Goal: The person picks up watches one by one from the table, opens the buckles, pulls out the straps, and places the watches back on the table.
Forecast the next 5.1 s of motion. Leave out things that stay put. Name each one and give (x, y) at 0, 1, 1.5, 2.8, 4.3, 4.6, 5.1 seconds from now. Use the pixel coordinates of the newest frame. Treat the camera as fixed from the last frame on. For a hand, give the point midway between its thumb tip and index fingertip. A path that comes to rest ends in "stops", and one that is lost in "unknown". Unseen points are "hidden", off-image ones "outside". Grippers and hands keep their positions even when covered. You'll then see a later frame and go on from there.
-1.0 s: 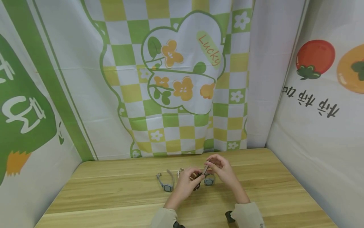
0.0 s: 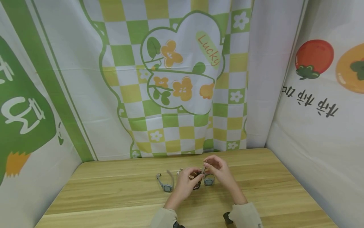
black wristwatch: (197, 182) (197, 180) (198, 179) (196, 175) stops
left hand: (198, 171) (197, 169) (197, 168) (190, 161) stops
right hand: (199, 162) (198, 161) (197, 161) (194, 167) stops

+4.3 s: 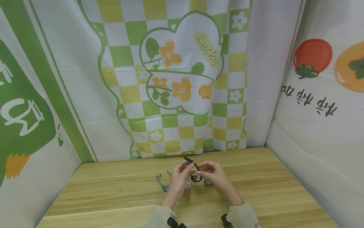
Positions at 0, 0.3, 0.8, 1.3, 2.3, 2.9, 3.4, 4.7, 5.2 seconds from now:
black wristwatch: (196, 175) (197, 174) (198, 176) (198, 176) (199, 177) (199, 179) (198, 181) stops
right hand: (193, 168) (194, 168) (193, 165) (194, 164) (197, 161) (198, 161) (197, 163) (196, 165) (194, 164)

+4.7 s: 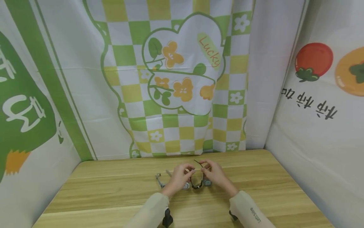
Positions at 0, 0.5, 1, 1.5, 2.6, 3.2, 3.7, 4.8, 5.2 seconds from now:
left hand: (190, 169) (189, 169) (189, 167) (189, 167) (188, 168) (193, 167) (198, 170) (201, 173) (202, 172)
right hand: (195, 165) (194, 164) (193, 163) (193, 164) (192, 166) (200, 166) (205, 169) stops

